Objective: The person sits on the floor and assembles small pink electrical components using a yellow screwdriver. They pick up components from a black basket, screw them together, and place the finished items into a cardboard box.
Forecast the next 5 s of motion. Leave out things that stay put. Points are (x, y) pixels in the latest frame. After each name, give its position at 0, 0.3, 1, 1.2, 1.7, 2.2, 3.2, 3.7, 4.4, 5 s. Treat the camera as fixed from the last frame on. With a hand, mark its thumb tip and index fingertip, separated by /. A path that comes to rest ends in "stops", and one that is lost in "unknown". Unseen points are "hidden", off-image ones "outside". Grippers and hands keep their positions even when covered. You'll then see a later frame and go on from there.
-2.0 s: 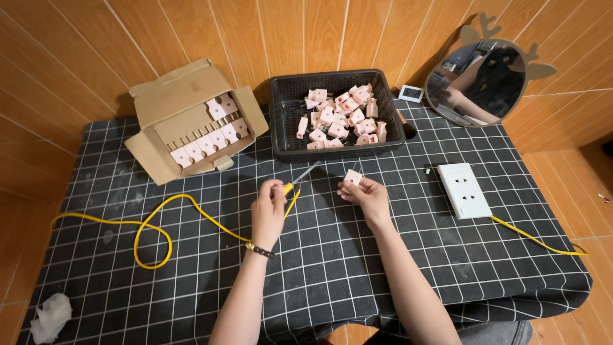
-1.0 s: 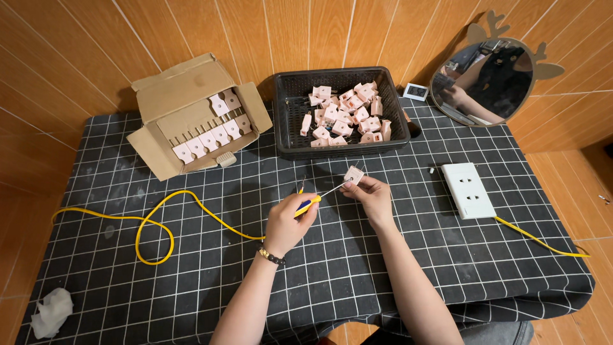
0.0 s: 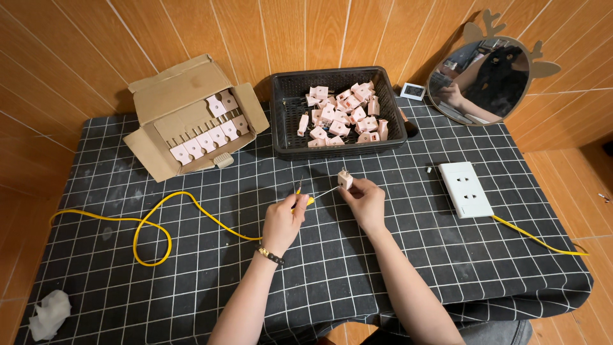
left hand: (307, 198)/(306, 202) (307, 198)/(307, 192) (308, 199)/(307, 186) (305, 198)/(302, 187) (313, 202)/(314, 191) (306, 199)/(302, 183) (307, 201)/(299, 185) (309, 200)/(304, 187) (317, 209)/(312, 200) (319, 209)/(319, 205)

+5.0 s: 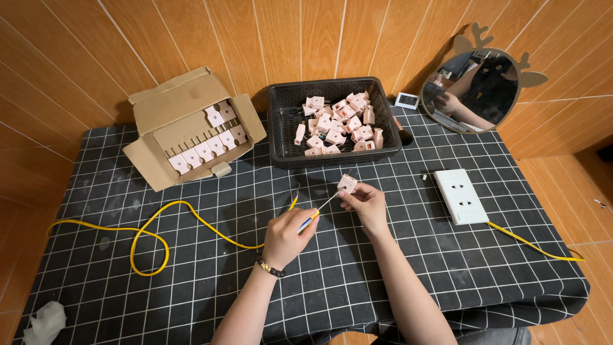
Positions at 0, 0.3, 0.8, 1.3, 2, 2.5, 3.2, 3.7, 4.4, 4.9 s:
pink plug: (347, 184) (346, 184) (345, 185) (358, 179) (298, 196) (199, 131) (204, 127) (203, 122) stops
left hand: (316, 217)/(317, 213) (312, 210)/(311, 202) (312, 210)/(312, 205) (313, 222)/(312, 214) (298, 203)/(296, 194) (201, 131)/(193, 129) (207, 127)/(199, 123) (193, 127)/(193, 124) (177, 156)/(177, 154) (291, 143)/(295, 141)
right hand: (337, 192)/(342, 188) (340, 194)/(348, 187) (340, 196)/(348, 186) (349, 185)/(358, 177) (313, 219)/(313, 195) (311, 216)/(306, 214) stops

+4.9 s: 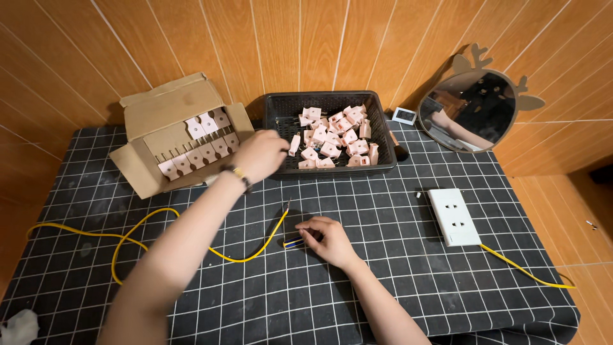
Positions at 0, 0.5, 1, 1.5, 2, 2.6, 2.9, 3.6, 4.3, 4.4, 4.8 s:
yellow screwdriver: (295, 242) (295, 242) (295, 242) (295, 242) (304, 240) (291, 224) stops
pink plug: (294, 145) (299, 149) (305, 154) (312, 159) (339, 200) (352, 194) (343, 197) (339, 200) stops
left hand: (285, 154)/(289, 152) (298, 147)/(303, 140) (299, 156)/(296, 154) (316, 173)/(311, 150) (306, 239)/(310, 221) (295, 227)/(295, 216) (297, 231)/(299, 220) (297, 229)/(297, 219) (288, 229)/(295, 220) (287, 227)/(294, 220) (283, 220)/(291, 225)
right hand: (300, 231)/(295, 228) (306, 225)/(301, 221) (312, 219)/(308, 215) (327, 209)/(321, 192) (344, 205)/(335, 198) (360, 201)/(344, 184) (343, 208)/(337, 188) (349, 200)/(329, 189) (338, 205)/(330, 194) (335, 207)/(331, 193) (332, 210)/(331, 192)

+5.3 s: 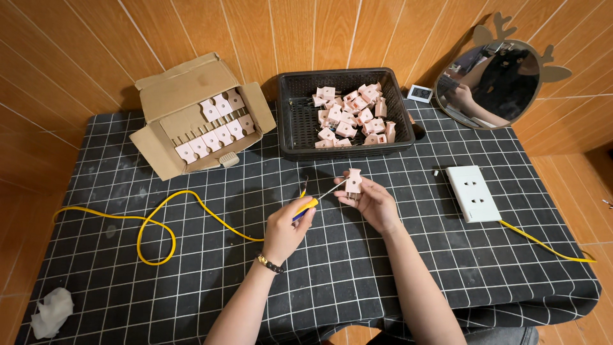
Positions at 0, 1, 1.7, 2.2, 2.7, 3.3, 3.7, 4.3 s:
left hand: (313, 209)/(311, 197) (302, 201)/(307, 197) (310, 208)/(310, 200) (308, 206)/(308, 200) (300, 206)/(304, 196) (289, 196)/(298, 201) (288, 196)/(299, 201) (290, 199)/(299, 196)
right hand: (363, 182)/(344, 172) (349, 191)/(345, 173) (362, 183)/(346, 170) (355, 186)/(343, 172) (346, 198)/(346, 178) stops

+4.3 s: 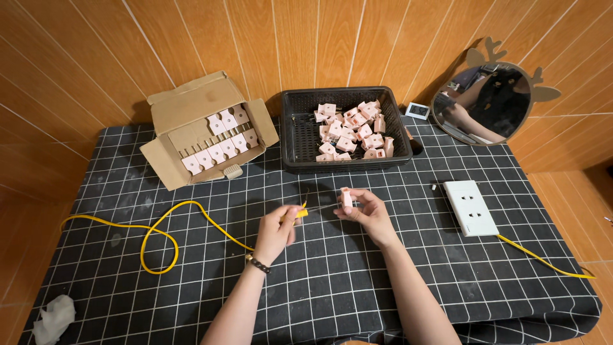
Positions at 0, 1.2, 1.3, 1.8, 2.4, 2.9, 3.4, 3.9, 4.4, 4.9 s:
pink plug: (346, 198) (343, 196) (345, 196) (345, 195) (344, 196) (346, 193) (344, 196) (344, 197) (343, 198) (361, 188)
left hand: (292, 209)/(301, 207) (301, 213)/(305, 207) (301, 215)/(305, 203) (299, 212)/(304, 207) (303, 214)/(301, 199) (302, 211)/(302, 203) (306, 215)/(306, 207) (303, 214)/(302, 207) (307, 217)/(311, 210) (301, 212)/(304, 204)
right hand: (344, 208)/(344, 190) (340, 207)/(341, 187) (342, 206)/(343, 186) (342, 205)/(343, 186) (339, 206)/(340, 186) (340, 203)/(345, 186) (338, 207)/(346, 192) (337, 205)/(345, 193) (337, 209)/(349, 193) (354, 195)/(360, 186)

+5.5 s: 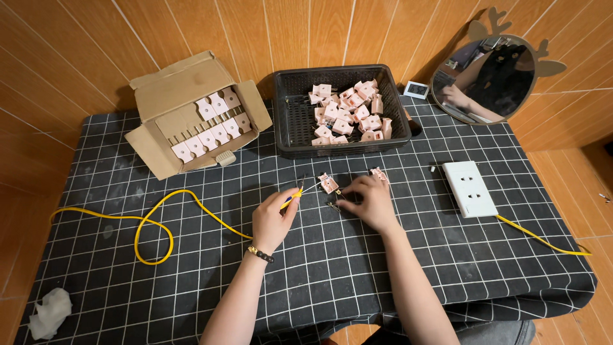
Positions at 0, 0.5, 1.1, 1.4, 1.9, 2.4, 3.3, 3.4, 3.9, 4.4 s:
yellow screwdriver: (292, 197) (295, 203) (297, 201) (300, 202) (302, 204) (307, 205) (302, 201) (304, 203) (300, 205) (299, 203)
small metal plug pin: (339, 193) (349, 182) (348, 180) (353, 183) (352, 184) (351, 186) (348, 189) stops
left hand: (297, 198)/(299, 189) (303, 202)/(302, 196) (302, 203)/(304, 194) (303, 204)/(308, 195) (306, 206)/(309, 196) (308, 207)/(312, 199) (302, 204)/(311, 196) (302, 204)/(310, 197) (296, 199)/(301, 203) (301, 203)/(307, 193)
right hand: (338, 203)/(343, 194) (353, 185)/(350, 179) (358, 176)/(353, 170) (359, 178)/(356, 169) (360, 180)/(356, 167) (357, 184)/(353, 165) (349, 187)/(349, 182) stops

